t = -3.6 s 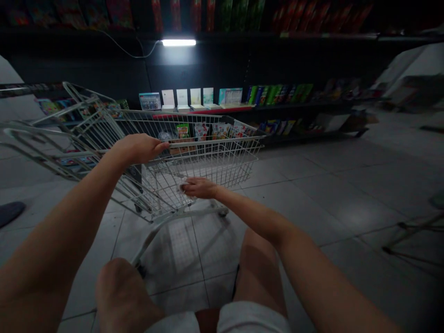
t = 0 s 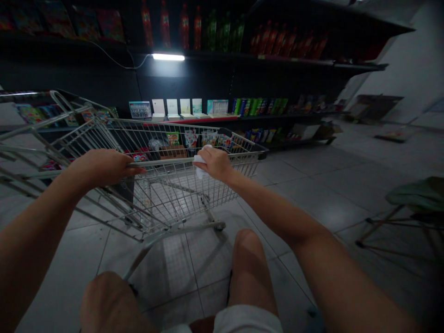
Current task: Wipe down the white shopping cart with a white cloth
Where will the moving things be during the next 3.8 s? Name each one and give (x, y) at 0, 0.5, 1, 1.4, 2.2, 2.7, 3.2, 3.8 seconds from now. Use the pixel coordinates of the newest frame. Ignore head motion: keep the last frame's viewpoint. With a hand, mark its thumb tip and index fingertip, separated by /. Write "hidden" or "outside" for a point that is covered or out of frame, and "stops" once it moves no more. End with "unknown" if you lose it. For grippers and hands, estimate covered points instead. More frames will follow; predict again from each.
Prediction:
white wire shopping cart: (158, 182) (155, 185) (153, 188) (151, 190) (149, 195) (159, 180) (165, 176) (156, 179)
white cloth: (201, 163) (238, 160) (147, 163) (137, 173) (141, 169) (239, 158) (245, 163) (198, 192)
right hand: (191, 164)/(198, 157) (238, 152)/(236, 155) (137, 167)/(149, 160) (125, 162)/(131, 159) (130, 174)/(135, 163) (242, 146)/(239, 153) (244, 156)/(244, 159) (196, 199)/(192, 199)

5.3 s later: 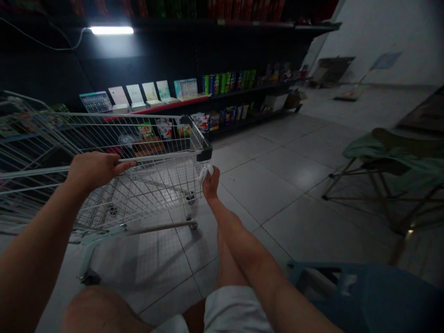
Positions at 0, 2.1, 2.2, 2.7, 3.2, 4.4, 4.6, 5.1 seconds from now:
white wire shopping cart: (114, 176) (16, 217) (22, 213) (55, 201) (73, 193) (92, 187) stops
white cloth: (207, 172) hidden (134, 222) (168, 159) (137, 206) (170, 195) (166, 221) (166, 194)
left hand: (133, 165)/(115, 167) (133, 260)/(67, 232) (131, 258)/(80, 232) (131, 251)/(106, 264) (131, 249)/(104, 265) (128, 244)/(106, 263) (126, 246)/(103, 265) (123, 246)/(102, 264)

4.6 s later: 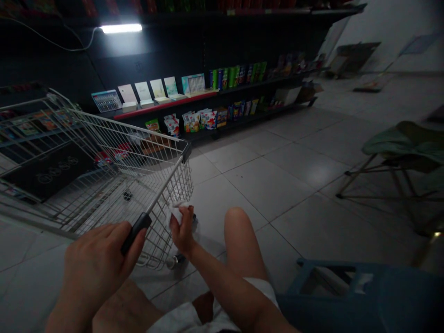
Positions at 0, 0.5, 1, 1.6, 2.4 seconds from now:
white wire shopping cart: (112, 178) (112, 179) (109, 183) (109, 182) (107, 187)
white cloth: (178, 213) (177, 187) (192, 176) (188, 197) hidden
left hand: (144, 232)/(125, 247) (142, 232)/(124, 246) (142, 231)/(123, 247) (143, 229)/(123, 247) (145, 222)/(127, 238)
right hand: (176, 214)/(176, 207) (176, 193)/(177, 186) (191, 175)/(191, 173) (188, 197)/(188, 195) unknown

